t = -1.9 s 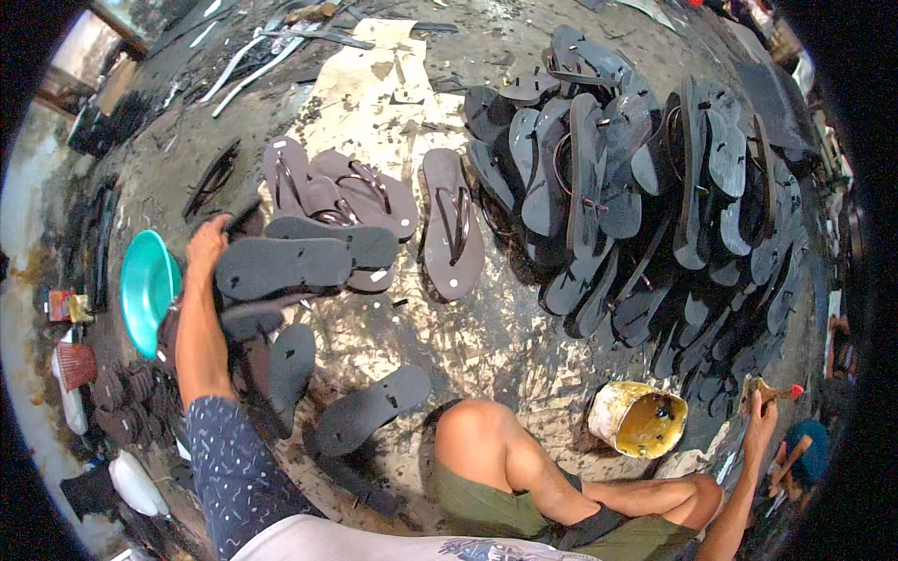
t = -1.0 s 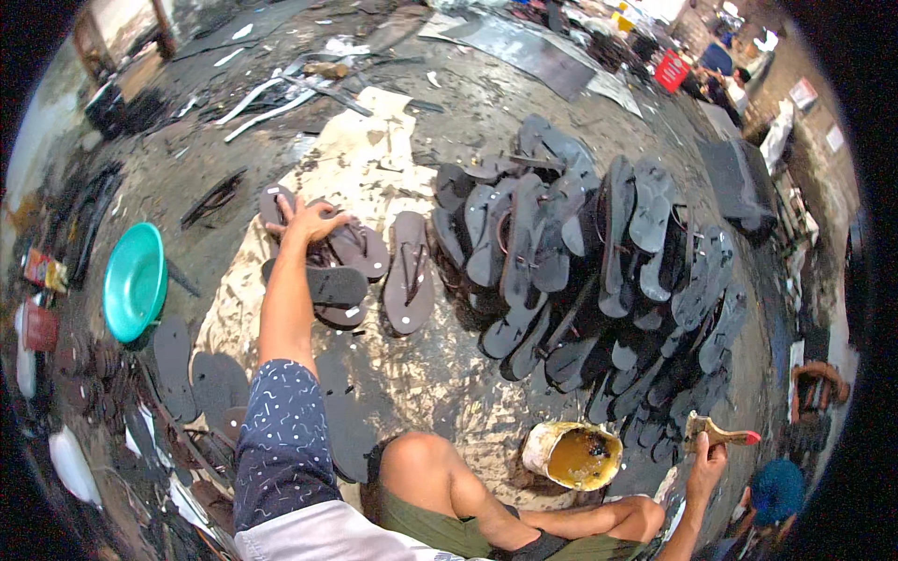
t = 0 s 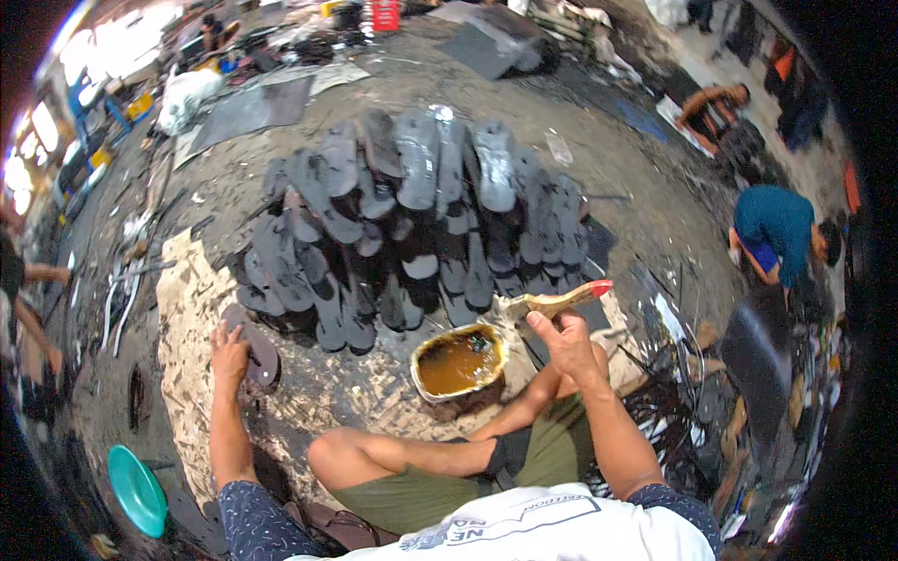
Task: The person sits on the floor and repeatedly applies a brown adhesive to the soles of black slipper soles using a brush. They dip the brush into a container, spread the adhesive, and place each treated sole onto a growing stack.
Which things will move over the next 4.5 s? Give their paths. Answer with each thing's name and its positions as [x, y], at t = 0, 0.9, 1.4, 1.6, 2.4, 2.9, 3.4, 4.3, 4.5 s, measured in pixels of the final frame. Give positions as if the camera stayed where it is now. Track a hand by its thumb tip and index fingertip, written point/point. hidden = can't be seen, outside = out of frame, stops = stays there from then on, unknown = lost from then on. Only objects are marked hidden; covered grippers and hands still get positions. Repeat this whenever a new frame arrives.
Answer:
wooden brush with red tip: [554, 300] [521, 332] [467, 377] [471, 418] [518, 327] [470, 396] [457, 458] [613, 344] [647, 337]
brown slipper with black sole: [251, 346] [363, 469] [467, 478] [461, 477] [394, 468] [413, 425] [429, 412] [463, 367] [497, 191]
bunch of brown slippers: [290, 508] [345, 539] stops
left hand: [257, 348]/[260, 344] [379, 478]/[332, 451] [388, 464]/[420, 426] [378, 467]/[425, 419] [351, 476]/[380, 438] [348, 425]/[389, 388] [372, 420]/[411, 387] [417, 342]/[442, 331] [442, 193]/[462, 189]
right hand: [545, 322]/[543, 314] [529, 342]/[526, 325] [452, 424]/[446, 405] [459, 447]/[453, 428] [521, 338]/[522, 327] [446, 428]/[445, 408] [451, 462]/[459, 445] [588, 363]/[581, 343] [628, 341]/[622, 328]

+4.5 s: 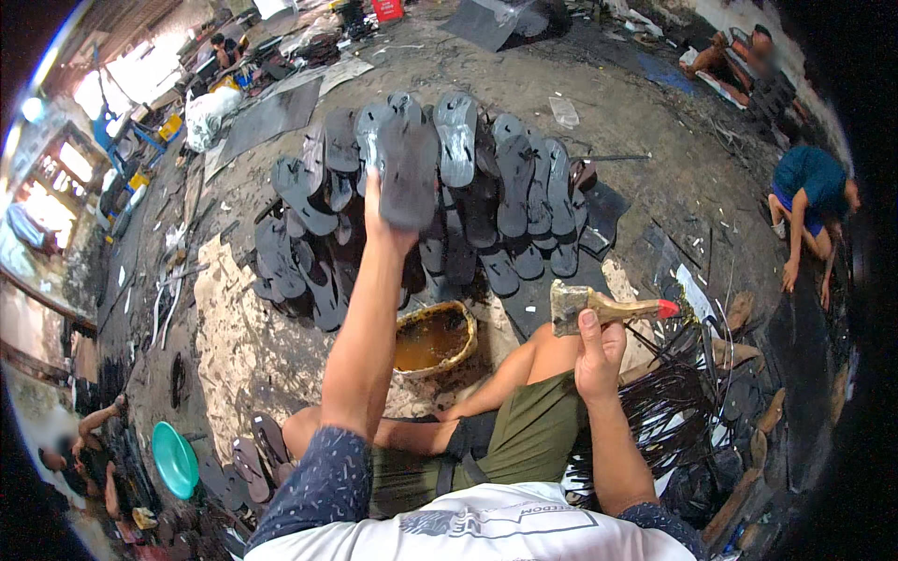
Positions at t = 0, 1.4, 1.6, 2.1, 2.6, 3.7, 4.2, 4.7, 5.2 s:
wooden brush with red tip: [609, 309] [472, 314] [473, 282] [387, 383] [410, 387] [426, 377] [542, 281] [507, 280] [442, 305]
brown slipper with black sole: [407, 168] hidden hidden hidden hidden [428, 128] stops
brown slipper with black sole: hidden [316, 436] [332, 427] [373, 424] [346, 403] [377, 345] [392, 117] stops
brown slipper with black sole: hidden hidden hidden [249, 467] [249, 467] [249, 467] [249, 467] [249, 460] [294, 443]
left hand: [366, 181]/[393, 171] [342, 449]/[292, 421] [292, 428]/[315, 409] [306, 420]/[343, 387] [310, 413]/[345, 386] [343, 344]/[378, 333] [332, 192]/[352, 197] [248, 449]/[235, 457] [278, 448]/[266, 439]
right hand: [580, 314]/[580, 298] [472, 317]/[475, 306] [446, 302]/[446, 289] [373, 414]/[367, 395] [387, 412]/[385, 400] [414, 409]/[409, 390] [506, 299]/[509, 289] [493, 294]/[499, 293] [430, 322]/[432, 309]

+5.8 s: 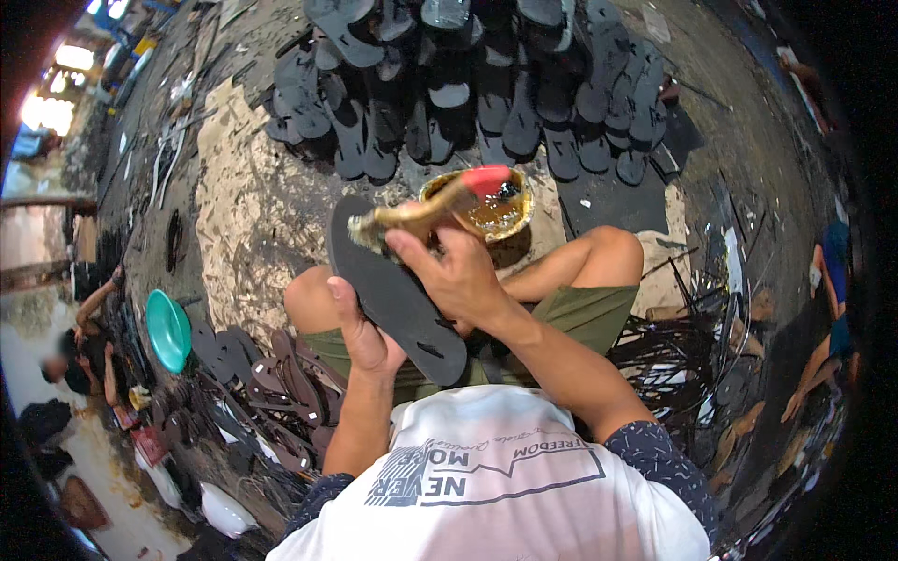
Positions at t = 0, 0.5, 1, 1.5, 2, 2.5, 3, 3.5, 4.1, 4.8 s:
wooden brush with red tip: [425, 209] [446, 179] [430, 225] [383, 298] [457, 228] [614, 162] [586, 150] [479, 183] [439, 209] [478, 186]
brown slipper with black sole: [394, 292] [404, 314] [360, 257] [351, 224] [315, 191] [322, 127] [333, 71] [344, 27] stops
brown slipper with black sole: hidden hidden hidden hidden hidden hidden [248, 342] [300, 301] [395, 291] [406, 335]
left hand: [325, 281]/[373, 243] [329, 307]/[398, 266] [309, 253]/[357, 213] [322, 230]/[365, 204] [285, 183]/[317, 160] [263, 154]/[281, 150] [250, 354]/[241, 368] [308, 334]/[262, 295] [346, 264]/[384, 238] [351, 320]/[412, 287]
right hand: [396, 237]/[399, 215] [429, 210]/[428, 191] [403, 279]/[397, 250] [387, 306]/[374, 280] [432, 273]/[427, 250] [599, 170]/[601, 178] [551, 159]/[556, 160] [484, 192]/[495, 181] [419, 231]/[418, 209] [473, 199]/[483, 187]

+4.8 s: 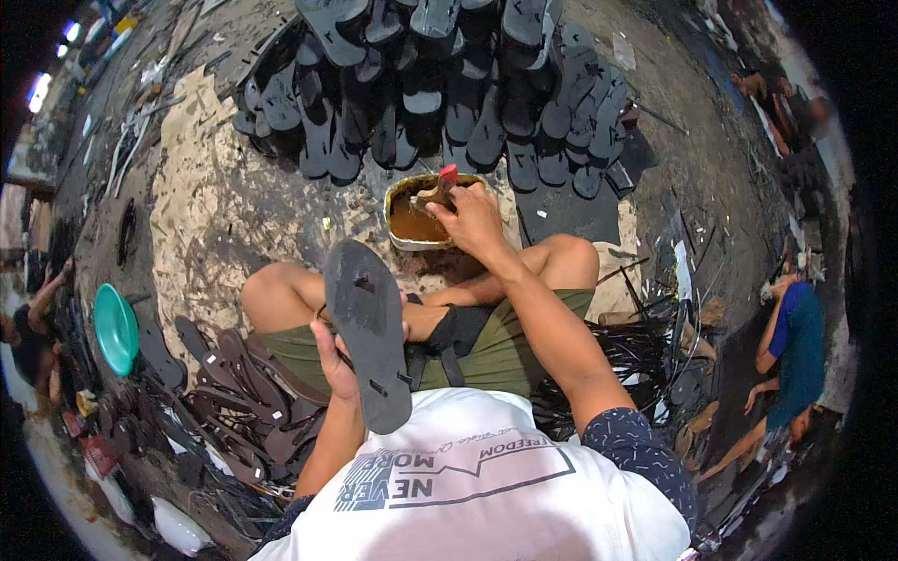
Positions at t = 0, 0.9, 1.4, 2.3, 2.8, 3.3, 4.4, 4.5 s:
wooden brush with red tip: [438, 189] [410, 234] [391, 260] [547, 142] [449, 186] [544, 141] [443, 187] [481, 165]
brown slipper with black sole: [368, 334] [324, 207] [323, 205] [290, 102] [280, 64] stops
brown slipper with black sole: hidden hidden hidden [200, 343] [258, 299] [306, 287] [364, 333] [354, 334]
left hand: [313, 317]/[374, 285] [291, 198]/[345, 174] [283, 187]/[339, 172] [200, 333]/[183, 344] [218, 307]/[213, 279] [256, 263]/[272, 243] [309, 337]/[363, 304] [306, 338]/[354, 306]
right hand: [433, 201]/[442, 191] [381, 262]/[381, 234] [381, 296]/[373, 266] [527, 150]/[527, 152] [446, 202]/[454, 193] [497, 156]/[490, 146] [442, 201]/[453, 188] [452, 183]/[457, 168]

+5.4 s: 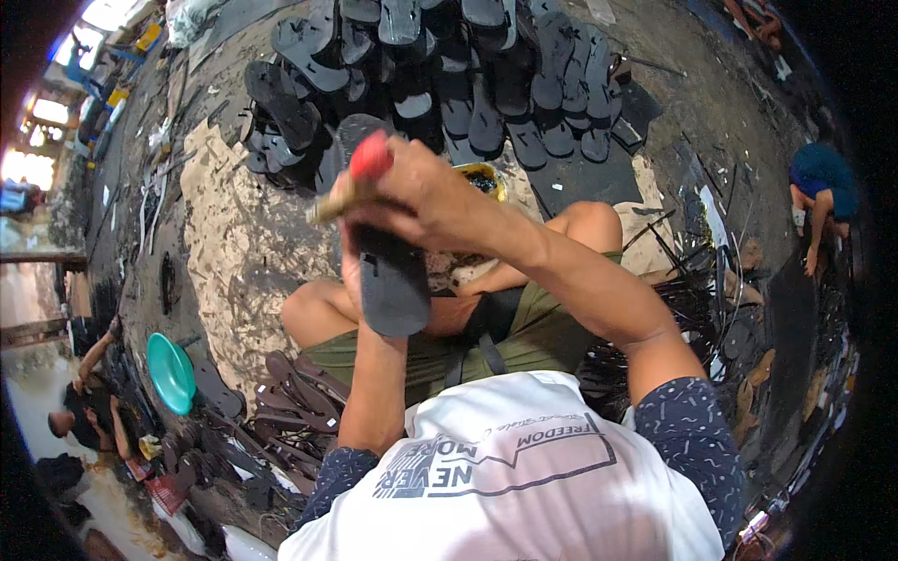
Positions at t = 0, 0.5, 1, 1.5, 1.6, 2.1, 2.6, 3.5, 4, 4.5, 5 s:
wooden brush with red tip: [352, 180] [426, 191] [528, 142] [561, 136] [556, 126] [613, 105] [571, 113] [504, 177] [427, 182] [498, 166] [411, 219]
brown slipper with black sole: [384, 238] [350, 196] [312, 50] [271, 98] stops
brown slipper with black sole: [167, 282] [167, 282] [167, 282] [167, 282] [167, 282] [167, 282] [162, 255] [299, 309] [408, 297] [411, 321] [327, 229]
left hand: [324, 226]/[370, 192] [315, 191]/[371, 161] [261, 66]/[288, 62] [204, 290]/[219, 290] [199, 312]/[200, 315] [177, 272]/[169, 275] [142, 264]/[136, 261] [320, 317]/[282, 290] [346, 276]/[389, 245] [350, 324]/[413, 275] [291, 240]/[334, 198]
right hand: [371, 242]/[360, 216] [413, 236]/[400, 212] [508, 158]/[504, 156] [546, 143]/[559, 158] [545, 137]/[561, 153] [604, 119]/[609, 117] [547, 129]/[556, 127] [512, 183]/[514, 169] [410, 219]/[405, 199] [459, 187]/[456, 179] [395, 269]/[381, 245]

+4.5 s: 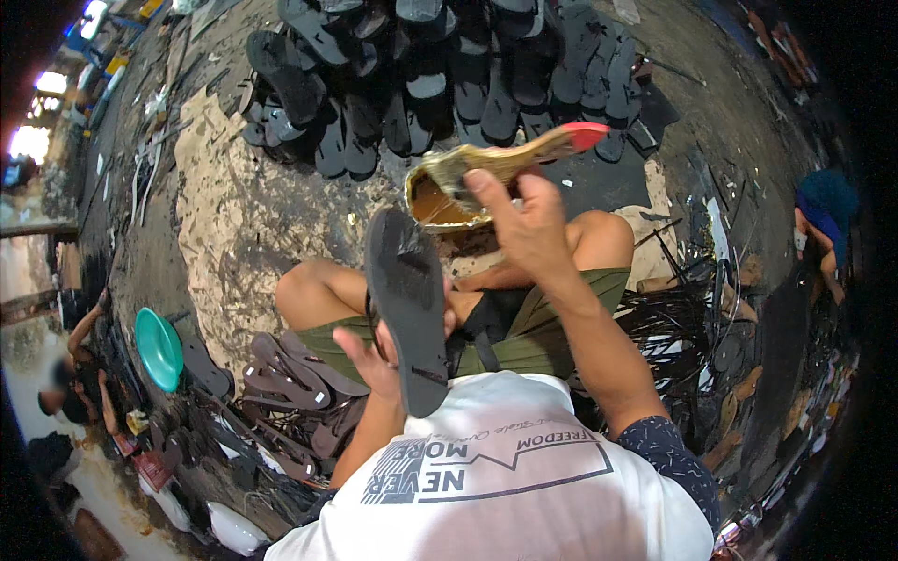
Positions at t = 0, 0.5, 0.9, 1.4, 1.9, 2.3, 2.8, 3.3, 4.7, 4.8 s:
wooden brush with red tip: [512, 156] [415, 206] [372, 297] [564, 186] [611, 139] [545, 106] [469, 168] [591, 118] [447, 171] [456, 168]
brown slipper with black sole: [408, 311] [323, 208] [335, 194] [414, 130] hidden hidden hidden hidden hidden hidden
brown slipper with black sole: hidden hidden hidden hidden hidden [267, 387] [245, 351] [319, 313] [390, 323] [392, 327]
left hand: [345, 314]/[412, 263] [283, 223]/[331, 179] [298, 214]/[348, 174] [377, 93]/[424, 86] [250, 182]/[273, 200] [257, 386]/[257, 394] [246, 386]/[240, 380] [313, 315]/[292, 298] [322, 306]/[378, 271] [334, 317]/[386, 289]
right hand: [468, 175]/[465, 165] [394, 259]/[381, 233] [377, 297]/[372, 268] [518, 224]/[515, 199] [585, 151]/[588, 155] [531, 115]/[541, 129] [466, 185]/[479, 174] [562, 137]/[564, 128] [433, 198]/[441, 181] [455, 188]/[471, 180]

